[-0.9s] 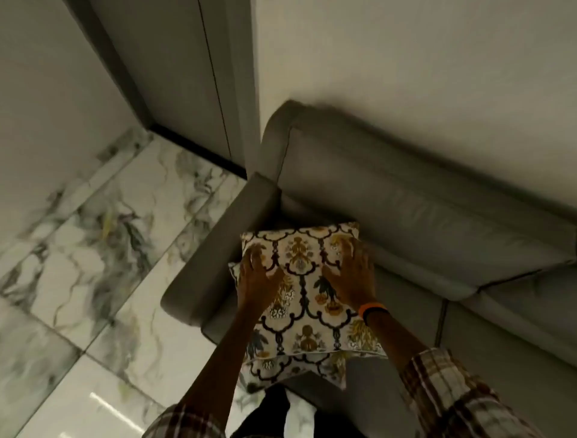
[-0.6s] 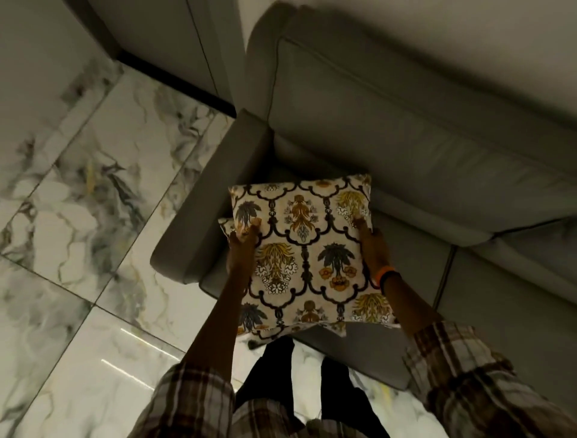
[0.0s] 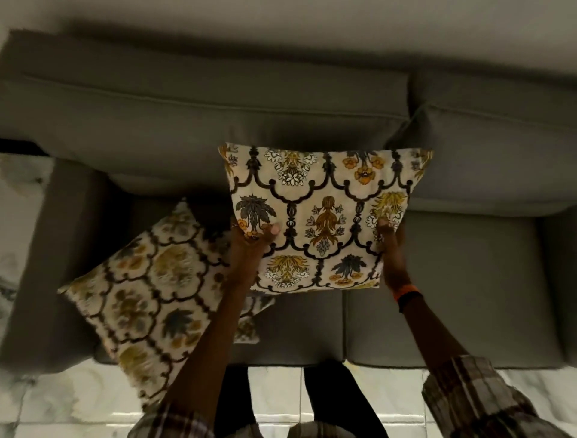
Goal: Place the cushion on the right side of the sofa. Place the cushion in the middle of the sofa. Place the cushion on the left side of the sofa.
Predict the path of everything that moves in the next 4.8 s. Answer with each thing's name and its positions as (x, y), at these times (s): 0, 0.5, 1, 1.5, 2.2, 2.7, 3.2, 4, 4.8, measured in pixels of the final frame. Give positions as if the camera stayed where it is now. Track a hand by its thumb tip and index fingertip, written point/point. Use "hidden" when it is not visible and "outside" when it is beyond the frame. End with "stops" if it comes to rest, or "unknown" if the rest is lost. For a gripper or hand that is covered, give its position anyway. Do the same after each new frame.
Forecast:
floral patterned cushion: (323, 217) (360, 209) (365, 211) stops
floral patterned cushion: (149, 298) (149, 298) (149, 298) (176, 296) (309, 274) (501, 243) (548, 227) (533, 238) (533, 238)
floral patterned cushion: (248, 312) (248, 312) (248, 312) (248, 312) (248, 312) (248, 312) (248, 312) (248, 312) (185, 239)
left hand: (280, 229)/(256, 211) (345, 225)/(322, 197) (319, 232)/(276, 207) (117, 301)/(89, 319) (244, 293)/(220, 277) (515, 260)/(497, 232) (548, 241)/(555, 224) (355, 283)/(339, 266) (141, 258)/(112, 246)
right hand: (382, 225)/(383, 209) (389, 230)/(396, 208) (350, 246)/(369, 240) (176, 251)/(208, 234) (367, 280)/(376, 257) outside/(567, 243) outside (375, 279)/(380, 270) (192, 247)/(205, 231)

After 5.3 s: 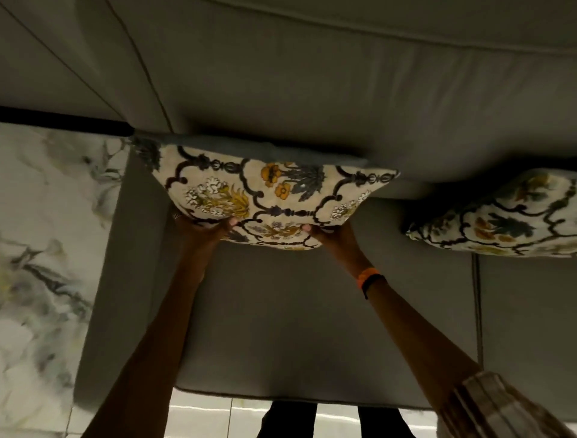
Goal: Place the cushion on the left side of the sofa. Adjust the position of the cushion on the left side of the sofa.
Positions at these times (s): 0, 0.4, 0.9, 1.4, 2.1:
floral patterned cushion: (516, 219) (516, 219) (548, 217) outside (529, 226)
floral patterned cushion: (263, 194) (247, 202) stops
left hand: (237, 220)/(195, 195) (312, 280)/(276, 264) (498, 248)/(481, 202) (513, 244)/(500, 203) (304, 272)/(245, 255)
right hand: (308, 231)/(316, 205) (354, 269)/(376, 244) outside outside (367, 289)/(386, 243)

